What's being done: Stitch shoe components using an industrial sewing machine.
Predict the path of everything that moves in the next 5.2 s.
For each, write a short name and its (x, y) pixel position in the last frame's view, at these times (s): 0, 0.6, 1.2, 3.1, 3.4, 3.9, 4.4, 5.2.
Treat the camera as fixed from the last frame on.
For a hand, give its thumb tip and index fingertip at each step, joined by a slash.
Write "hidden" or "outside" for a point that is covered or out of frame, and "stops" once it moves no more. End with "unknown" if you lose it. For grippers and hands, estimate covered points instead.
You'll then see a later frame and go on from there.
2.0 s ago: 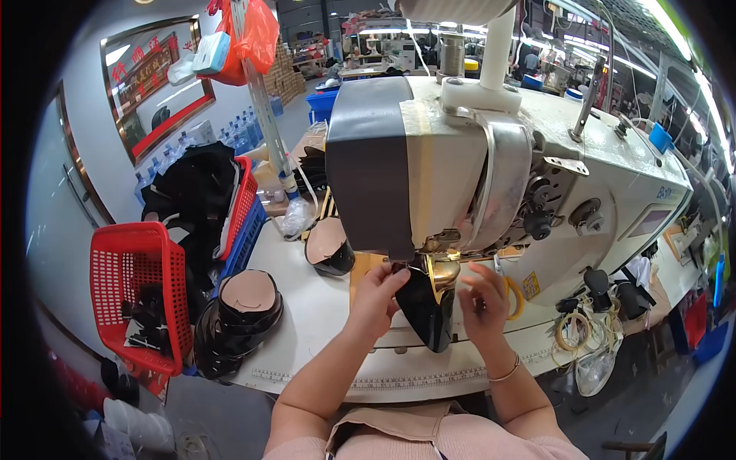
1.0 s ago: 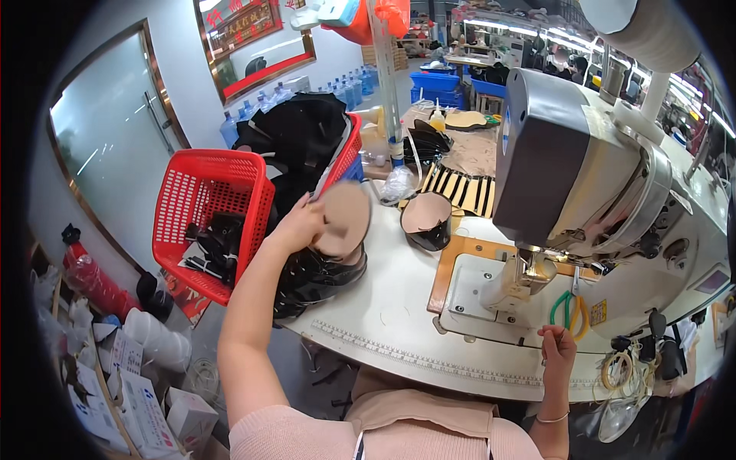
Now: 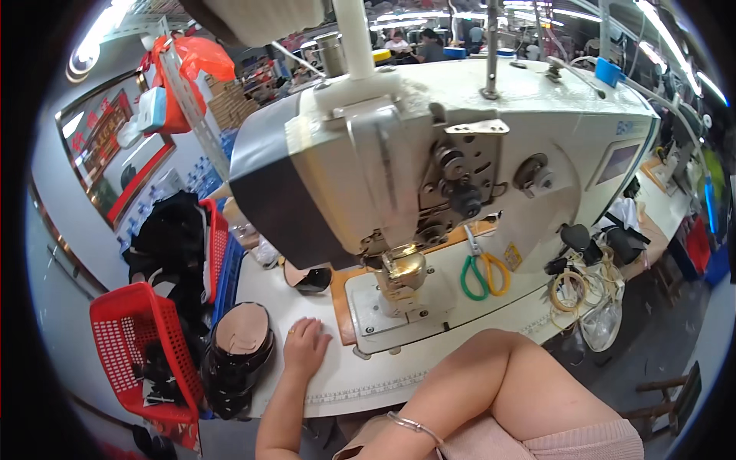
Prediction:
black patent shoe upper with beige lining: (308, 277) (308, 277) (332, 324) (396, 292) stops
left hand: (329, 338)/(318, 324) (317, 325)/(312, 317) (302, 343)/(311, 322) (383, 275)/(376, 278) (382, 275)/(377, 278) (381, 272)/(375, 273) (377, 291)/(382, 283) (392, 305)/(385, 291)
right hand: outside outside (424, 359)/(422, 332) (413, 277)/(404, 263) (415, 278)/(404, 264) (413, 275)/(407, 259) (431, 270)/(438, 260) (409, 314)/(418, 316)

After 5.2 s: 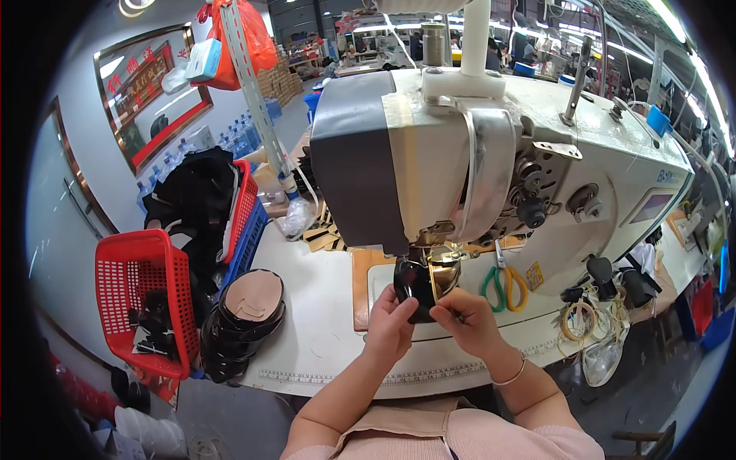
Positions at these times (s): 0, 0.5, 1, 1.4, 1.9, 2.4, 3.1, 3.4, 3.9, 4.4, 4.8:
black patent shoe upper with beige lining: (421, 287) (419, 283) (419, 288) (423, 291) (422, 294) (422, 298) (430, 310) (441, 312) (443, 306) (442, 299) (438, 297)
left hand: (419, 300)/(413, 284) (418, 292)/(409, 278) (412, 271)/(409, 266) (420, 299)/(413, 290) (417, 293)/(408, 278) (421, 282)/(408, 267) (429, 314)/(421, 299) (427, 309)/(422, 299) (421, 293)/(416, 292) (419, 273)/(414, 271) (423, 281)/(415, 272)
right hand: (433, 312)/(440, 315) (432, 303)/(437, 302) (432, 302)/(433, 300) (436, 306)/(439, 305) (432, 299)/(437, 296) (435, 303)/(443, 300) (448, 296)/(456, 282) (464, 299)/(469, 295) (460, 285)/(466, 284) (456, 270)/(465, 267) (460, 268)/(459, 254)

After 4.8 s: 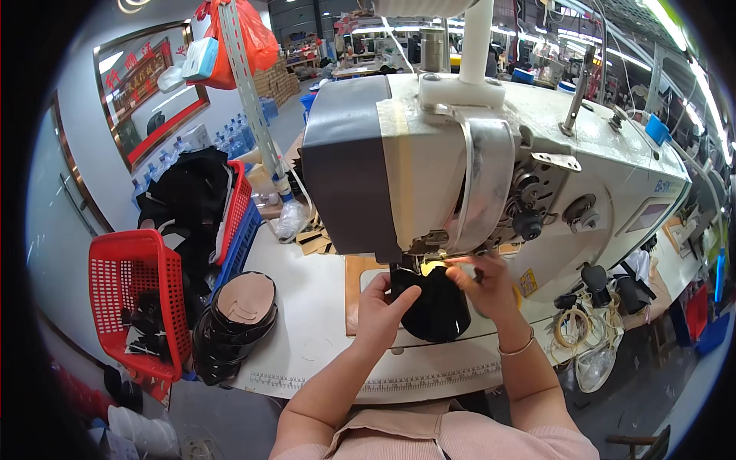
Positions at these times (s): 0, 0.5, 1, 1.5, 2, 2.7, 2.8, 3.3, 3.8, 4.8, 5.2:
black patent shoe upper with beige lining: (431, 302) (416, 304) (407, 297) (403, 294) (417, 292) (421, 297) (422, 297) (419, 297) (416, 296) (419, 302) (426, 298)
left hand: (416, 286)/(408, 277) (409, 277)/(411, 259) (408, 300)/(407, 277) (398, 297)/(393, 279) (383, 259)/(380, 246) (401, 294)/(410, 277) (406, 293)/(410, 278) (403, 278)/(401, 273) (400, 275)/(401, 273) (412, 284)/(412, 276) (412, 290)/(415, 279)
right hand: (453, 273)/(453, 260) (441, 290)/(443, 273) (437, 293)/(443, 278) (435, 293)/(442, 278) (450, 294)/(449, 270) (450, 294)/(443, 271) (450, 296)/(444, 271) (442, 299)/(433, 277) (426, 286)/(426, 272) (427, 283)/(428, 272) (440, 285)/(442, 273)

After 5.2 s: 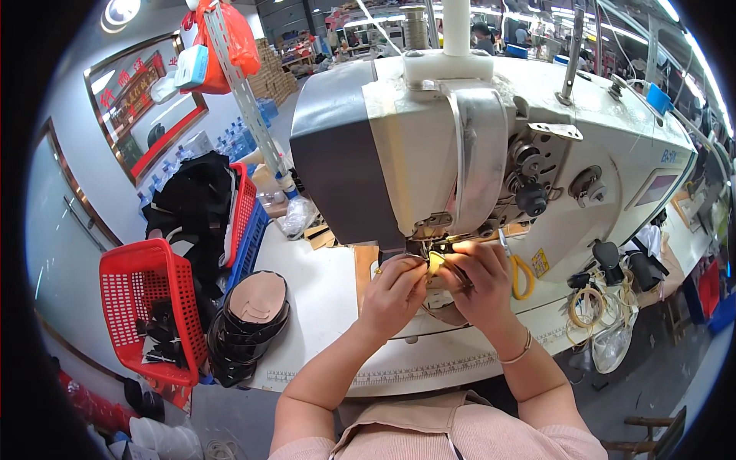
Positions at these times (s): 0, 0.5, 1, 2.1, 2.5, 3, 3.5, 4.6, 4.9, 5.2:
black patent shoe upper with beige lining: (437, 285) (439, 284) (442, 281) (444, 276) (443, 273) (446, 269) (424, 278) (409, 281) (402, 281) (401, 280)
left hand: (422, 278)/(424, 267) (421, 279)/(423, 269) (421, 277)/(424, 269) (418, 272)/(420, 265) (417, 270)/(419, 264) (416, 270)/(416, 262) (401, 255)/(404, 243) (398, 272)/(398, 253) (399, 279)/(396, 257) (398, 278)/(391, 257)
right hand: (450, 271)/(452, 259) (470, 277)/(453, 256) (473, 271)/(454, 252) (471, 262)/(456, 247) (469, 257)/(455, 245) (470, 254)/(458, 243) (462, 261)/(482, 240) (453, 289)/(459, 283) (441, 291)/(441, 274) (434, 294)/(439, 272)

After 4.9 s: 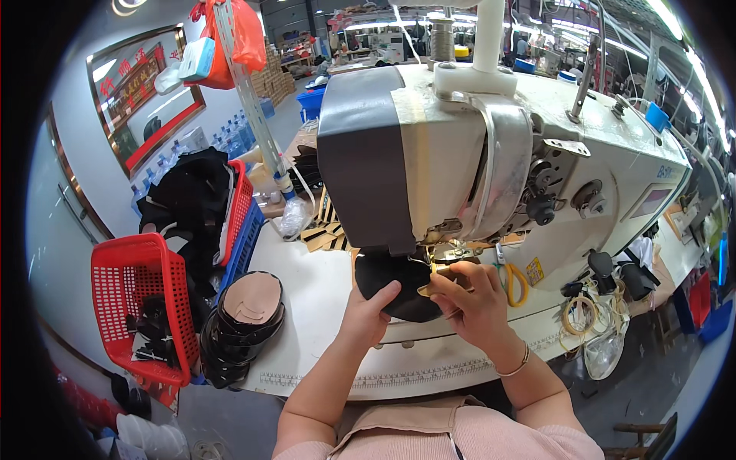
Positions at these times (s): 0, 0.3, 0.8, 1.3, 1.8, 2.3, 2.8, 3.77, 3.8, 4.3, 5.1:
black patent shoe upper with beige lining: (400, 285) (399, 285) (408, 283) (415, 284) (419, 284) (420, 284) (414, 287) (423, 276) (423, 275) (433, 283) (438, 283)
left hand: (398, 283)/(394, 262) (396, 282)/(389, 261) (399, 278)/(385, 256) (402, 279)/(392, 264) (412, 289)/(402, 273) (409, 292)/(402, 278) (423, 300)/(417, 285) (404, 273)/(408, 261) (406, 273)/(409, 261) (423, 273)/(410, 257) (429, 298)/(415, 279)
right hand: (439, 296)/(440, 280) (432, 299)/(438, 277) (440, 304)/(452, 277) (471, 287)/(470, 266) (482, 266)/(478, 258) (479, 269)/(473, 250) (473, 277)/(450, 266) (460, 294)/(449, 276) (460, 294)/(449, 277) (457, 281)/(469, 279) (478, 290)/(479, 266)

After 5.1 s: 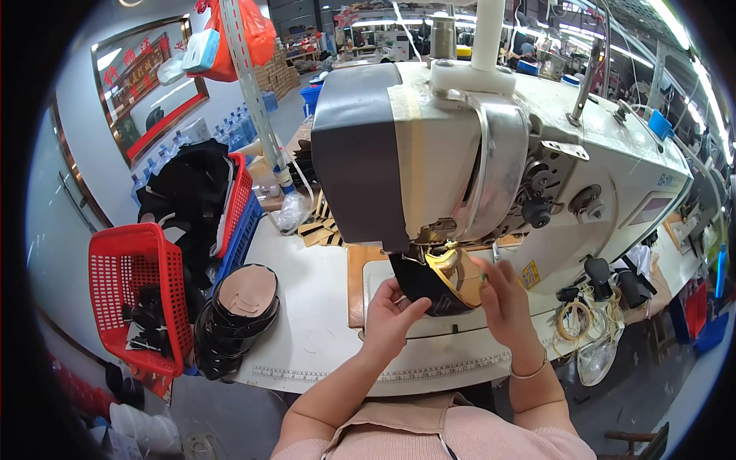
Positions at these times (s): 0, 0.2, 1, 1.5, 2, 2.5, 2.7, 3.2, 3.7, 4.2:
black patent shoe upper with beige lining: (434, 283) (434, 284) (433, 286) (428, 287) (424, 289) (420, 283) (416, 282) (419, 279) (420, 278) (482, 335)
left hand: (424, 297)/(412, 278) (426, 300)/(415, 283) (410, 280)/(407, 268) (413, 281)/(407, 272) (405, 268)/(404, 263) (415, 290)/(409, 278) (412, 281)/(406, 268) (416, 275)/(406, 257) (397, 280)/(398, 275) (486, 356)/(487, 345)
right hand: (474, 291)/(476, 268) (471, 302)/(466, 281) (461, 262)/(473, 252) (445, 308)/(455, 309) (434, 303)/(444, 304) (429, 292)/(437, 294) (428, 292)/(436, 293) (430, 289)/(437, 289) (467, 251)/(475, 257) (532, 282)/(537, 266)

